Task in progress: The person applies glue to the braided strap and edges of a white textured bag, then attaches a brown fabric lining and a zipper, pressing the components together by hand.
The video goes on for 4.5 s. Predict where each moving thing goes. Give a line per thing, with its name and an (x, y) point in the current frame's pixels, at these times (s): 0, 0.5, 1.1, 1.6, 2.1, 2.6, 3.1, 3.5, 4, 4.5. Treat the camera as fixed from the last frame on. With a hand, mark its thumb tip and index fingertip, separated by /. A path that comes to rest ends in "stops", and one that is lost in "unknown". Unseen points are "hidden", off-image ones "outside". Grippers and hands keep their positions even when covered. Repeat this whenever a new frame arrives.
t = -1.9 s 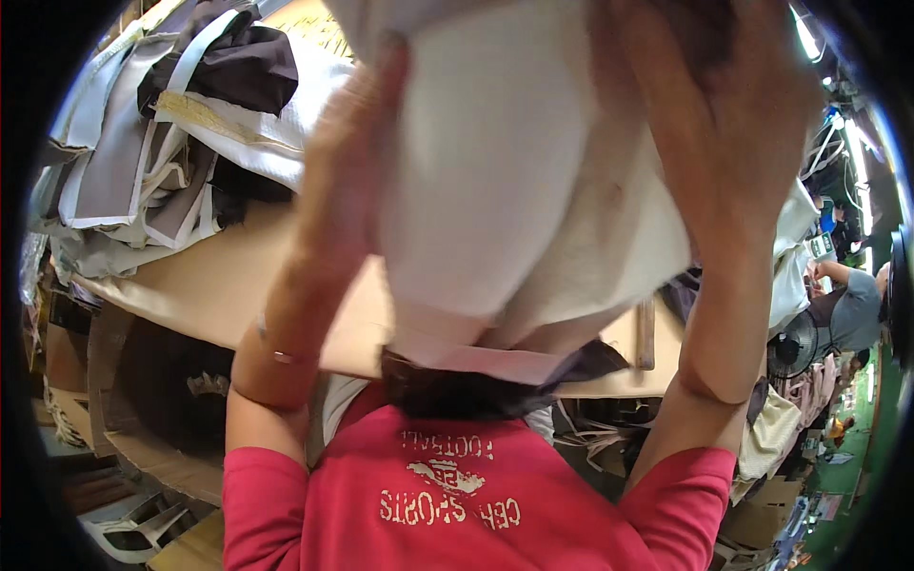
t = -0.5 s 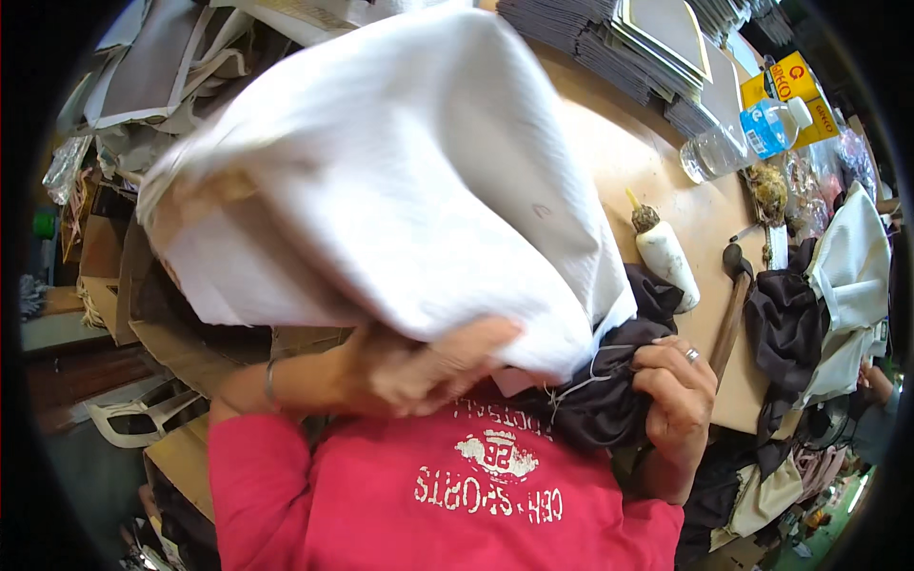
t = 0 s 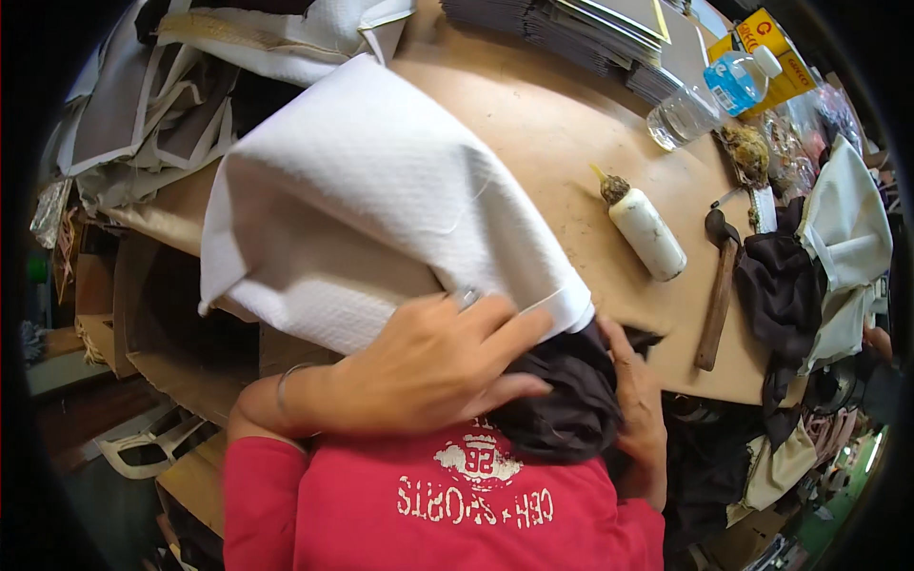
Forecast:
white textured bag with brown lining: (400, 243) (406, 227) (405, 216) (373, 201) (381, 210) (372, 196) (398, 264) stops
white glue squeeze bottle: (646, 233) (646, 233) (646, 233) (646, 233) (646, 233) (646, 233) (646, 233) (646, 233) (643, 224) (702, 255)
left hand: (508, 379)/(536, 320) (511, 253)/(526, 218) (532, 262)/(536, 233) (553, 316)/(572, 304) (490, 304)/(511, 251) (447, 297)/(476, 276) (541, 294)/(524, 238) (512, 224)/(514, 236) (487, 274)/(510, 234) (479, 279)/(506, 237)
right hand: (592, 397)/(605, 322) (597, 404)/(610, 349) (603, 277)/(581, 245) (492, 300)/(482, 242) (556, 324)/(554, 285) (522, 308)/(531, 247) (550, 231)/(549, 190) (525, 242)/(531, 199) (636, 231)/(657, 196) (692, 287)/(703, 239)

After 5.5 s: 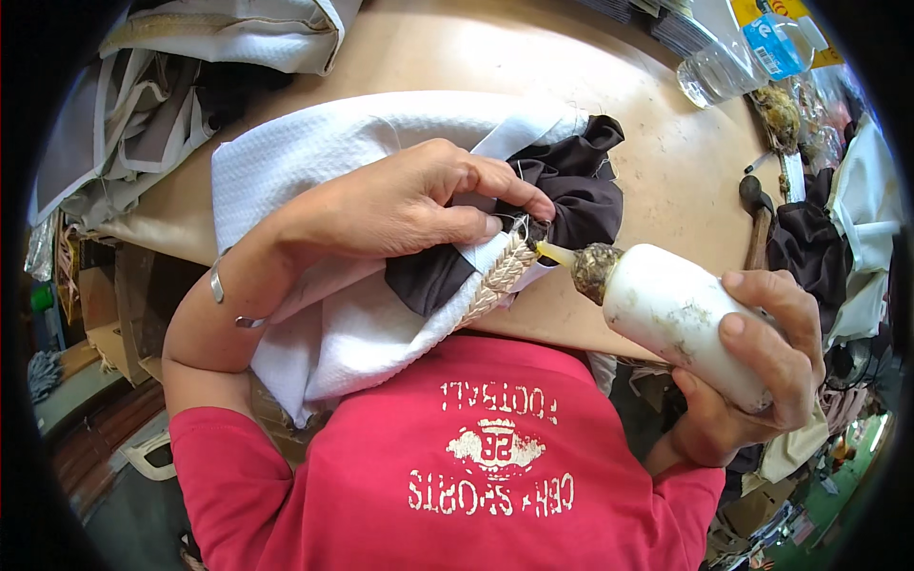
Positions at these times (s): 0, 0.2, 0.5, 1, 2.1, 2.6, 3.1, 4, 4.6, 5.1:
white textured bag with brown lining: (393, 257) (395, 259) (399, 258) (396, 259) (370, 238) (374, 235) (372, 233) (371, 235) (377, 233) (370, 215)
white glue squeeze bottle: (678, 317) (665, 304) (667, 300) (675, 316) (667, 269) (574, 342) (573, 330) (642, 252) (643, 236) (581, 270)
left hand: (487, 235)/(543, 216) (489, 237)/(538, 217) (487, 238)/(538, 216) (487, 237)/(543, 211) (460, 147)/(525, 103) (456, 138)/(517, 103) (453, 129)/(507, 93) (467, 139)/(517, 107) (474, 139)/(520, 110) (448, 114)/(495, 81)
right hand: (681, 378)/(729, 316) (673, 367)/(726, 313) (672, 362)/(725, 311) (676, 354)/(734, 322) (662, 344)/(745, 322) (597, 376)/(623, 402) (587, 367)/(607, 390) (646, 313)/(712, 281) (641, 295)/(706, 256) (587, 310)/(646, 282)

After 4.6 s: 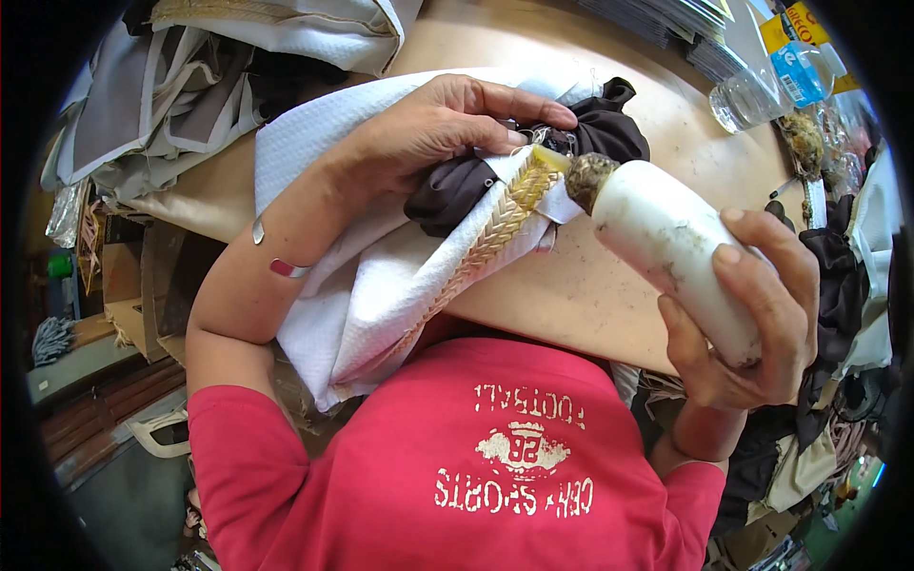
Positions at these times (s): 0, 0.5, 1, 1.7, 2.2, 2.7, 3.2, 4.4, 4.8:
white textured bag with brown lining: (426, 231) (418, 215) stops
white glue squeeze bottle: (668, 247) (608, 271) (601, 265) (570, 294) (574, 295) (568, 318) (609, 275) (570, 306) (603, 265)
left hand: (520, 151)/(560, 127) (496, 127)/(538, 99) (500, 132)/(542, 104) stops
right hand: (666, 298)/(722, 259) (617, 311)/(671, 283) (618, 310)/(664, 281) (599, 333)/(628, 332) (598, 334)/(615, 348) (588, 353)/(604, 365) (615, 317)/(661, 312) (584, 351)/(622, 347) (609, 310)/(657, 292)

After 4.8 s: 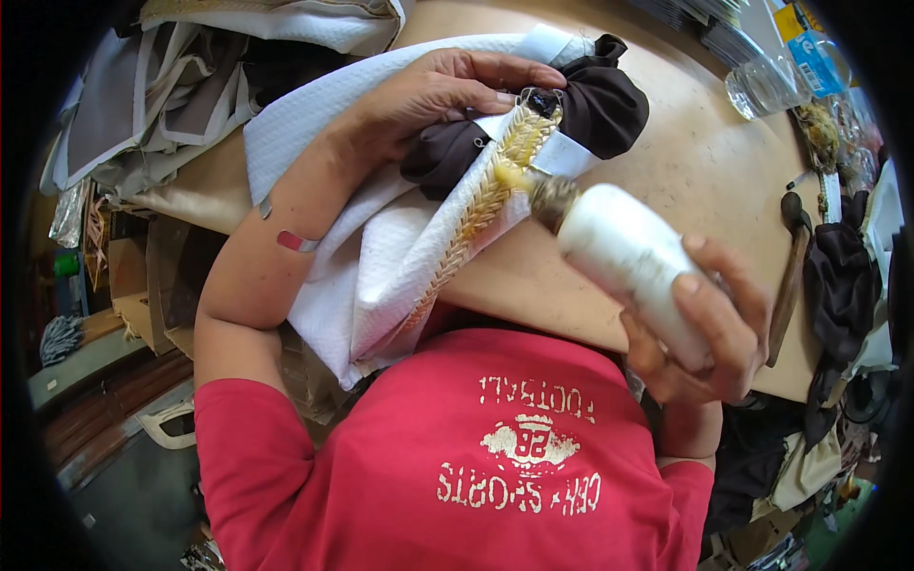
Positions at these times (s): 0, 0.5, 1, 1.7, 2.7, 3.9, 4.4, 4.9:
white textured bag with brown lining: (421, 203) (423, 201) (424, 199) (420, 191) (463, 121) (703, 40) (632, 75) hidden
white glue squeeze bottle: (631, 263) (666, 250) (679, 271) (765, 247) (765, 247) (765, 247) (765, 247) (728, 198)
left hand: (511, 111)/(557, 85) (512, 111)/(556, 81) (514, 114)/(556, 85) (552, 209)/(598, 199) outside unknown
right hand: (629, 307)/(685, 292) (651, 278)/(714, 262) (690, 311)/(721, 256) (630, 87)/(601, 40) unknown

